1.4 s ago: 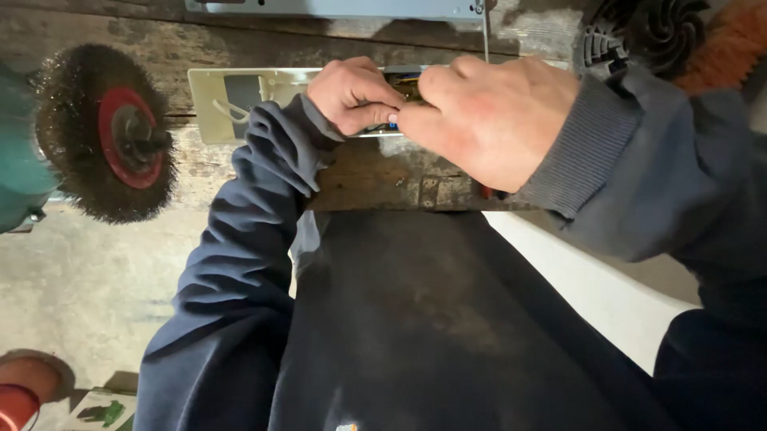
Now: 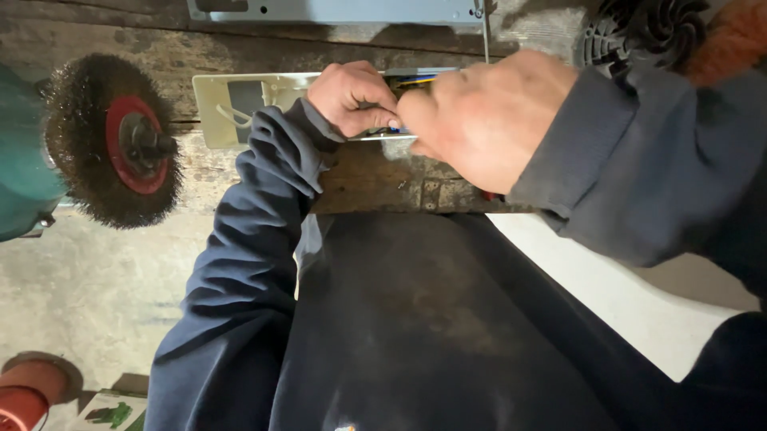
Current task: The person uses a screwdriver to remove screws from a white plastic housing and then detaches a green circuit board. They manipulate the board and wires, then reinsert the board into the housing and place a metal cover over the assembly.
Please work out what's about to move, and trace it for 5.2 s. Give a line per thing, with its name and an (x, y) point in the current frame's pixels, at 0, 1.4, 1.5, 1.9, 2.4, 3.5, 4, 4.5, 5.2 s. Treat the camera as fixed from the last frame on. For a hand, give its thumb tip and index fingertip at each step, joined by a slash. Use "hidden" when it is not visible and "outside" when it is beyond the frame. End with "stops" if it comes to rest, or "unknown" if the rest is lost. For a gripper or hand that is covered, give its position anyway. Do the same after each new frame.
white plastic lamp housing: (318, 105) (318, 105) (318, 105) (318, 105) (318, 105) (325, 69) (321, 64) (321, 68) (318, 70)
black and orange screwdriver: hidden hidden hidden hidden hidden hidden (403, 94) (396, 72) (399, 84)
right hand: (431, 147)/(445, 115) (432, 133)/(407, 117) (431, 147)/(445, 72) (450, 135)/(434, 118) (449, 140)/(433, 128) (447, 126)/(414, 99) (451, 117)/(413, 80) (451, 105)/(406, 80) (457, 113)/(415, 94)

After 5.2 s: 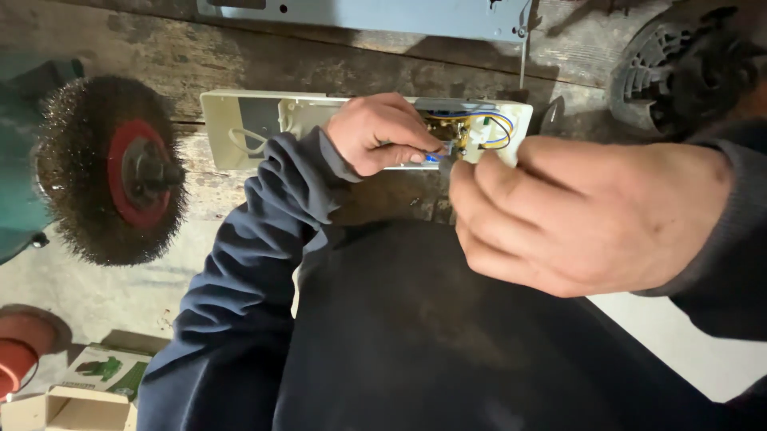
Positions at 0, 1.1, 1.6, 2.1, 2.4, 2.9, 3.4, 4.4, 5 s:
white plastic lamp housing: (363, 132) (380, 136) (385, 138) (398, 143) (398, 149) (387, 155) (385, 135) (387, 129) (389, 128)
black and orange screwdriver: (452, 168) (521, 196) (573, 218) (584, 229) (686, 234) (546, 261) (428, 208) hidden (437, 197)
left hand: (421, 164)/(437, 146) (416, 143)/(415, 132) (394, 144)/(400, 124) (406, 181)/(403, 165) (410, 186)/(409, 162) (397, 174)/(400, 163) (393, 191)/(395, 170) (388, 185)/(391, 165) (391, 185)/(393, 168)
right hand: (510, 211)/(469, 186) (573, 233)/(542, 214) (599, 239)/(647, 233) (613, 273)/(673, 238) (757, 221)/(763, 186) (561, 268)/(573, 241) (420, 209)/(403, 161) (387, 170)/(351, 129) (436, 213)/(431, 159)

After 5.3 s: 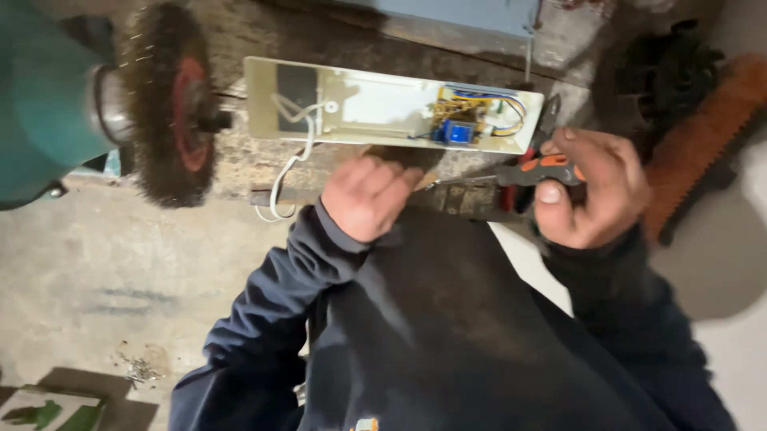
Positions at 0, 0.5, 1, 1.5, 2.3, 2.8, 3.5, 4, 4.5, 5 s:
white plastic lamp housing: (391, 110) (391, 110) (391, 110) (391, 110) (405, 115) (401, 113) (402, 113) (399, 113) (402, 118) (391, 129)
black and orange screwdriver: (525, 172) (526, 177) (551, 186) (501, 207) (507, 200) stops
green and yellow circuit board: (460, 119) (460, 119) (460, 119) (460, 119) (460, 119) (460, 119) (460, 119) (460, 119) (460, 119) (465, 148)
small grey labelled cover plate: (479, 90) (479, 90) (479, 90) (479, 90) (488, 96) (482, 95) (483, 94) (476, 95) (482, 105) (470, 123)
left hand: (404, 189)/(416, 170) (425, 188)/(426, 180) (419, 190)/(426, 178) (420, 160)/(421, 149) (442, 156)/(454, 75) (432, 159)/(454, 74) (431, 159)/(450, 74) (430, 159)/(450, 72) (414, 145)/(424, 133) (422, 144)/(419, 129)
right hand: (537, 184)/(560, 139) (556, 182)/(573, 150) (590, 194)/(609, 166) (521, 214)/(528, 200) (495, 114)/(493, 78) (482, 109)/(484, 83) (497, 101)/(488, 83) (496, 105)/(489, 83) (508, 128)/(518, 106) (489, 175)/(489, 159)

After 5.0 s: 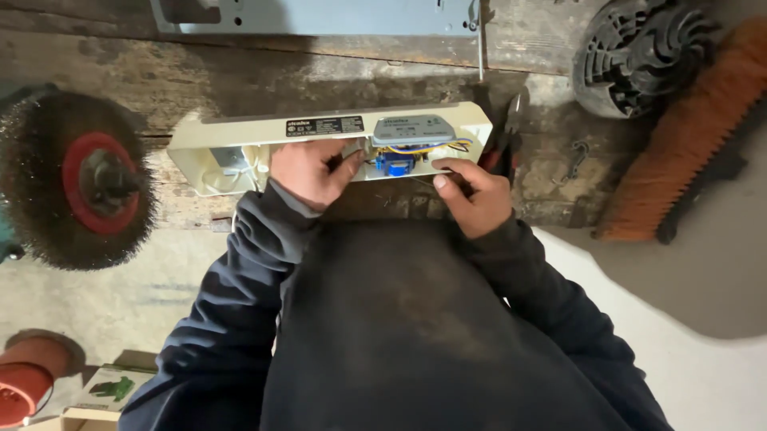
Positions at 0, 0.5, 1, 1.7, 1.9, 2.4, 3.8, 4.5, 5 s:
green and yellow circuit board: (405, 158) (410, 143) (410, 141) (414, 155) (411, 170) hidden (412, 139) (420, 139) (440, 147)
small grey labelled cover plate: (413, 129) (415, 110) (415, 109) (423, 130) (415, 148) (418, 180) (411, 218) (452, 223) (533, 126)
left hand: (359, 160)/(356, 145) (367, 143)/(370, 123) (370, 134)/(371, 125) (378, 137)/(380, 139) (376, 159)/(378, 145) (371, 180)/(377, 168) (363, 177)/(379, 162) (375, 158)/(375, 149) (389, 167)/(385, 160)
right hand: (439, 181)/(440, 164) (438, 171)/(436, 152) (442, 160)/(436, 144) (446, 154)/(440, 145) (442, 170)/(437, 158) (444, 188)/(434, 177) (450, 234)/(447, 219) (486, 225)/(489, 216) (550, 154)/(556, 141)

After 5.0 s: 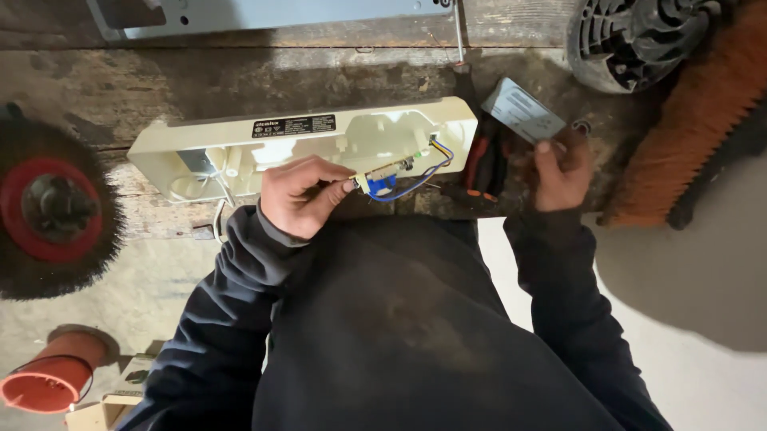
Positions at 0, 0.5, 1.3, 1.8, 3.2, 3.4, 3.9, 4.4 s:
green and yellow circuit board: (391, 172) (372, 155) (382, 186) (369, 191) (372, 181) (371, 182) (372, 190) (372, 194)
small grey labelled cover plate: (525, 113) (517, 87) (485, 75) stops
left hand: (350, 184)/(345, 177) (339, 173)/(334, 169) (340, 206)/(347, 196) (328, 205)/(337, 200) (330, 192)/(330, 184) (330, 193)/(331, 186) (335, 206)/(335, 198) (339, 209)/(332, 195)
right hand: (545, 144)/(554, 127) (535, 122)/(568, 93) (426, 182)/(428, 169) (417, 190)/(409, 184) (406, 175)/(414, 163) (405, 181)/(413, 167) (412, 188)/(412, 184) (413, 195)/(411, 199)

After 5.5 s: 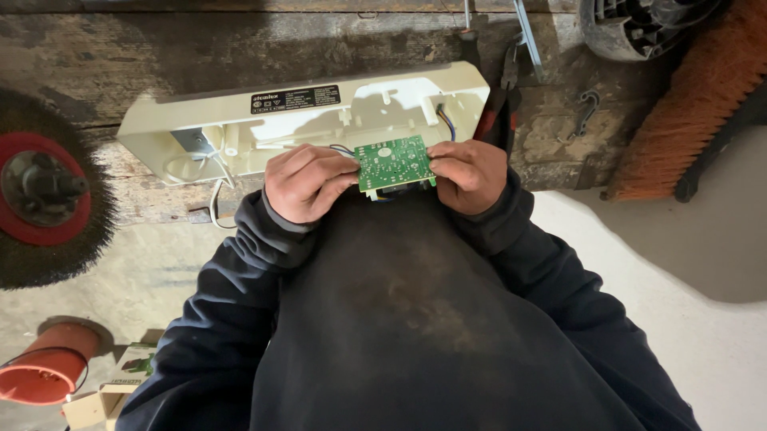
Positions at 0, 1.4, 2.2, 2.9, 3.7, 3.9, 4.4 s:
left hand: (358, 177)/(352, 166) (349, 182)/(353, 170) (353, 198)/(352, 183) stops
right hand: (435, 161)/(438, 162) (441, 180)/(429, 174) (425, 188)/(417, 178) (420, 190)/(417, 181) (421, 191)/(419, 180) (421, 189)/(417, 178) (419, 207)/(419, 170)

